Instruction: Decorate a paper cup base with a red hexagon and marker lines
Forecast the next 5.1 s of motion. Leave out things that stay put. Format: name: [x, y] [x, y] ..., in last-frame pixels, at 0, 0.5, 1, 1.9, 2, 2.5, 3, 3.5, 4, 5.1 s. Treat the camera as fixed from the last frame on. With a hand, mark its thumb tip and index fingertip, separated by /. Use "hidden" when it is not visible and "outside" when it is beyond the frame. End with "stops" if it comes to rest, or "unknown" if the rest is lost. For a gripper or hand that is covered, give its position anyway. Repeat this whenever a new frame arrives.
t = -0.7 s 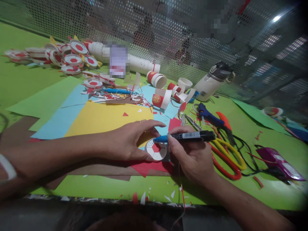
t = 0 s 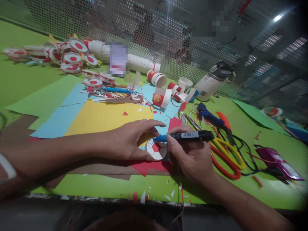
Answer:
right hand: [168, 139]/[170, 136] [166, 143]/[165, 142] [171, 139]/[172, 139] [169, 139]/[171, 139] [169, 139]/[171, 138] [164, 141]/[166, 138] [166, 142]/[167, 140] [172, 136]/[175, 137] [170, 138]/[171, 137] [168, 139]/[169, 140]

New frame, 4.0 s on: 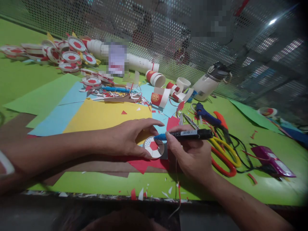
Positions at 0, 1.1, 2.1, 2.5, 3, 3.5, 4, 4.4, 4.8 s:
blue and black marker: [183, 135] [182, 136] [186, 137] [184, 136] [182, 136] [182, 139] [199, 142] [186, 140] [182, 138]
right hand: [167, 136]/[169, 135] [165, 137]/[166, 138] [171, 136]/[171, 138] [169, 136]/[169, 136] [166, 138]/[168, 137] [164, 140]/[167, 140] [175, 138]/[178, 138] [171, 139]/[171, 140] [166, 139]/[167, 139]

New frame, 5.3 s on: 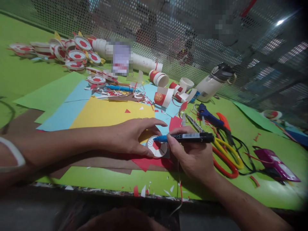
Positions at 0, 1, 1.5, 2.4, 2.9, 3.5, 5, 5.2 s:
blue and black marker: [183, 138] [191, 137] [188, 137] [185, 135] [183, 135] [192, 135] [186, 134] [186, 134]
right hand: [168, 137]/[170, 139] [173, 135]/[176, 137] [173, 136]/[175, 138] [169, 136]/[172, 137] [166, 136]/[170, 141] [174, 134]/[178, 138] [169, 133]/[174, 142] [169, 133]/[174, 143]

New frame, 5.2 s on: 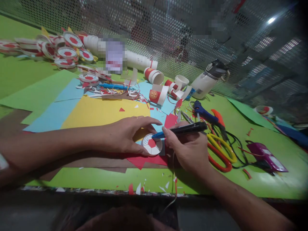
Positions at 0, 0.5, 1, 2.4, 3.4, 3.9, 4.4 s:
blue and black marker: [180, 131] [191, 132] [182, 132] [178, 134] [183, 133] [186, 130] [247, 94]
right hand: [163, 130]/[168, 140] [173, 129]/[176, 135] [166, 132]/[168, 133] [161, 135]/[162, 137] [168, 132]/[169, 134] [170, 130]/[172, 132] [243, 88]/[239, 91]

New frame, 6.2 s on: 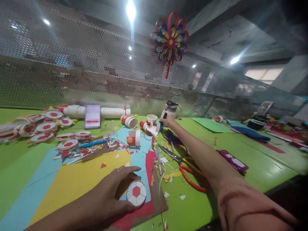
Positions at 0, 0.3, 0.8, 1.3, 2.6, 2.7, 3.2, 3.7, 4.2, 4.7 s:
blue and black marker: [165, 116] [164, 117] [182, 110] [155, 168] [152, 172] [152, 172] [152, 173] [152, 173] [156, 171] [154, 172]
right hand: [161, 116]/[163, 115] [161, 117]/[163, 116] [180, 106]/[177, 112] [151, 164]/[154, 168] [140, 175]/[145, 177] [140, 175]/[145, 178] [140, 176]/[145, 178] [141, 174]/[146, 177] [144, 172]/[148, 176] [141, 175]/[146, 177]

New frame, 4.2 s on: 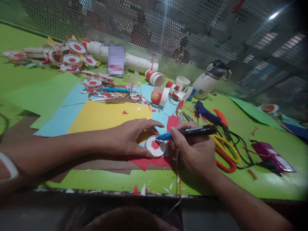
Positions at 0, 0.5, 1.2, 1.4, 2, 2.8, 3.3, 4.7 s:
blue and black marker: [186, 133] [183, 134] [181, 134] [182, 135] [193, 134] [180, 136] [179, 136] [193, 133]
right hand: [171, 130]/[174, 135] [167, 132]/[171, 136] [165, 133]/[171, 138] [165, 134]/[171, 139] [175, 131]/[178, 134] [164, 135]/[168, 137] [164, 135]/[168, 138] [180, 130]/[178, 132]

